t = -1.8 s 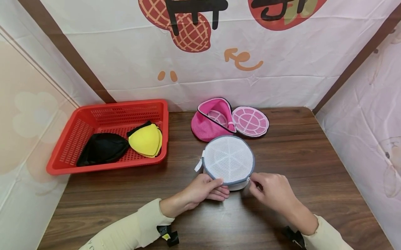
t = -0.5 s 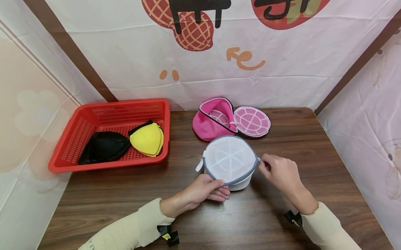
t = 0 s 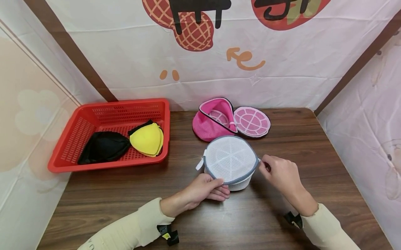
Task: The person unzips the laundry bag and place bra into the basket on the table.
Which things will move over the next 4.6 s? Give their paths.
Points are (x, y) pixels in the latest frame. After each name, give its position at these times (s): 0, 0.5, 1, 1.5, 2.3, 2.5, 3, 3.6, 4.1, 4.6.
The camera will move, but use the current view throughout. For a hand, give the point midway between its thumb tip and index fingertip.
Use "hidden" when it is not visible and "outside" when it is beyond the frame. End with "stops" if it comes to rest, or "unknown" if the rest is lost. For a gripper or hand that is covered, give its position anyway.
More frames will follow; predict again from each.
right hand: (256, 165) (256, 169) (255, 174) (253, 178) (245, 187) (242, 189) (235, 192) (231, 193) stops

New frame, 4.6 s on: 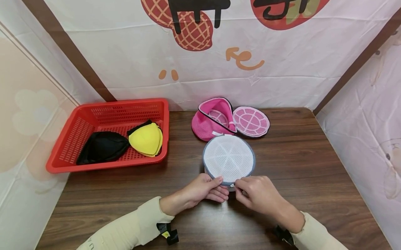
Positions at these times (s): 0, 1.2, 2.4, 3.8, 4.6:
right hand: (231, 191) (255, 174) (257, 166) (253, 182) (244, 190)

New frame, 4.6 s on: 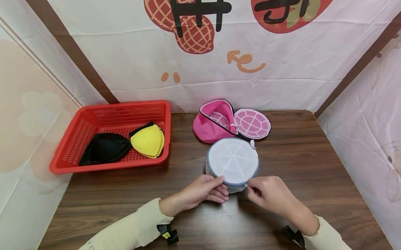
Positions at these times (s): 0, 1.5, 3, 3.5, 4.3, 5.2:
left hand: (218, 184) (220, 188) (217, 190) (219, 189) (210, 179) (207, 177)
right hand: (245, 191) (235, 194) (256, 178) (256, 177) (256, 170) (215, 179)

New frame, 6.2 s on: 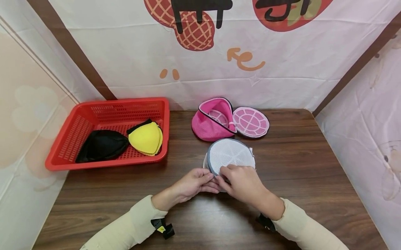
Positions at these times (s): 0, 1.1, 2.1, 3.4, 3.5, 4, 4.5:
left hand: (209, 178) (205, 177) (208, 177) (211, 178) (212, 178) (215, 182) (231, 163)
right hand: (214, 179) (237, 160) (279, 155) (285, 178) (284, 179) (283, 180) (250, 177)

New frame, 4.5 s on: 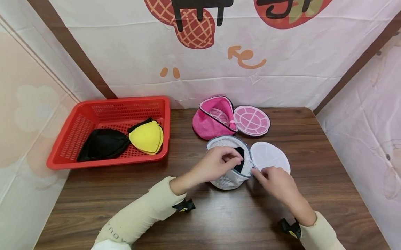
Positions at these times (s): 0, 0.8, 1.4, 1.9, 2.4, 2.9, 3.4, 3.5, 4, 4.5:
folded black bra: (239, 159) (236, 161) (234, 161) (234, 161) (234, 162) (234, 161) (233, 157) (234, 156) (234, 150) (237, 143)
left hand: (232, 162) (224, 157) (223, 156) (222, 158) (222, 160) (222, 159) (225, 155) (225, 154) (226, 142) (229, 133)
right hand: (250, 176) (241, 182) (241, 182) (242, 182) (242, 183) (244, 181) (245, 180) (245, 180) stops

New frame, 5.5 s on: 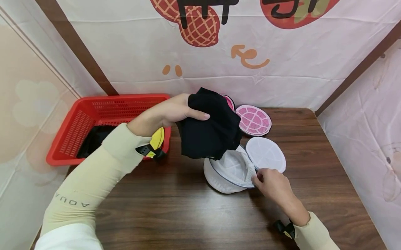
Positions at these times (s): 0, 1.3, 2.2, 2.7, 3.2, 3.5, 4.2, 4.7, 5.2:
folded black bra: (208, 126) (131, 114) (122, 127) (132, 132) (136, 134) stops
left hand: (202, 112) (123, 100) (113, 117) (128, 125) (136, 128) (137, 125) (136, 127) (136, 121) unknown

